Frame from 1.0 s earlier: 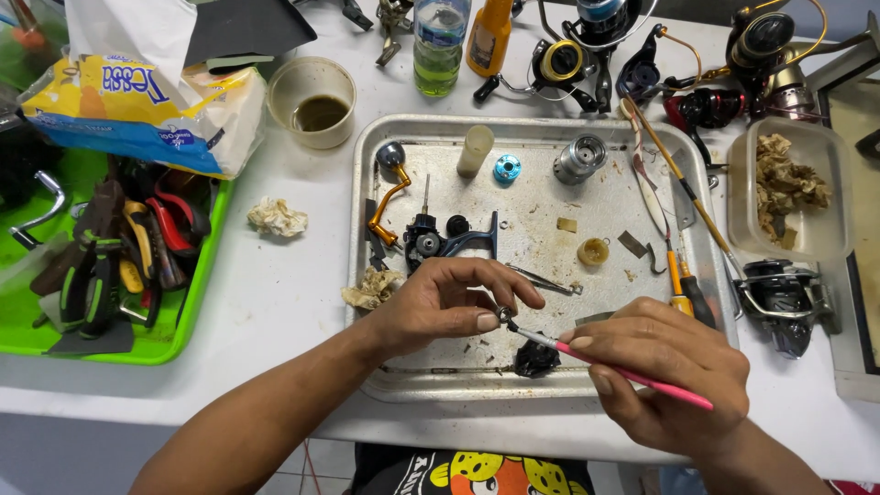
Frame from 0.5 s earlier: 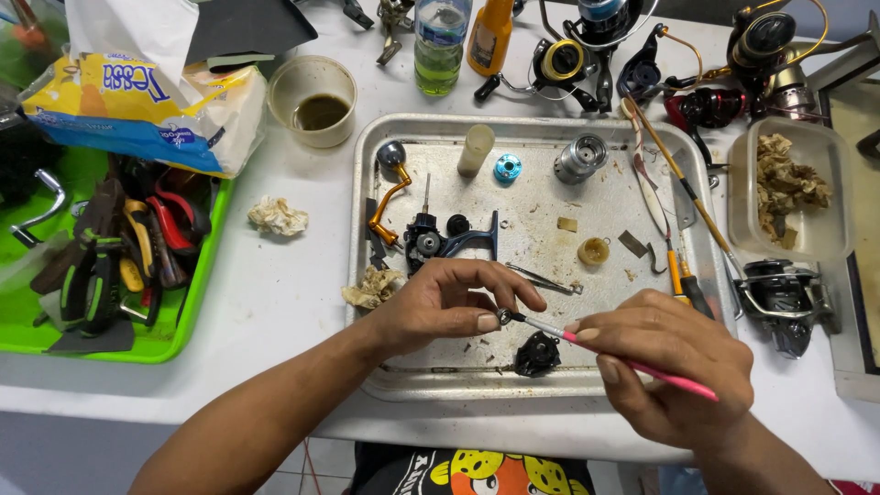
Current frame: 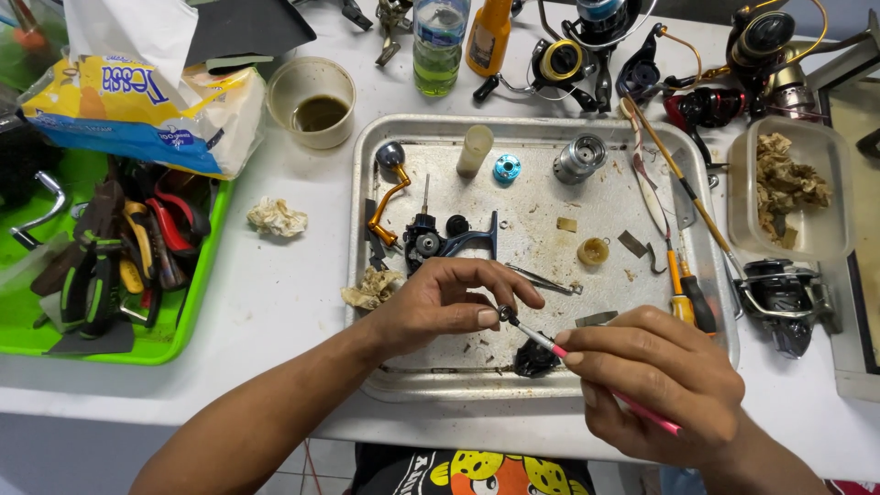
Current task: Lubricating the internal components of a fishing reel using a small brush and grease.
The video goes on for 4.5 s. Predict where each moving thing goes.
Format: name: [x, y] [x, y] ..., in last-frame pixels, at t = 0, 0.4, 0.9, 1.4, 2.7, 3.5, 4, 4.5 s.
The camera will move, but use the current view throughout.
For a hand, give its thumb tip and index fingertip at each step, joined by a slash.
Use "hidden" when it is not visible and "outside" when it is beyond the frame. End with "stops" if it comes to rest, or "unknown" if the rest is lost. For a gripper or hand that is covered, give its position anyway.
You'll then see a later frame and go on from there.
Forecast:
small pink-handled brush: [594, 374] [601, 365] [601, 371] [609, 365] [652, 342] [623, 299] [543, 302] [573, 299]
small metal reel bearing: [505, 313] [505, 316] [506, 319] [504, 322] [503, 317] [496, 307] [492, 297] [493, 301]
left hand: [499, 317]/[509, 311] [499, 322]/[509, 314] [499, 324]/[508, 318] [497, 324]/[512, 321] [497, 323]/[512, 318] [490, 315]/[501, 307] [487, 308]/[495, 294] [487, 312]/[496, 300]
right hand: [582, 372]/[573, 357] [588, 361]/[576, 348] [584, 368]/[570, 350] [589, 357]/[579, 350] [644, 345]/[630, 330] [603, 296]/[601, 276] [533, 296]/[540, 288] [568, 301]/[563, 266]

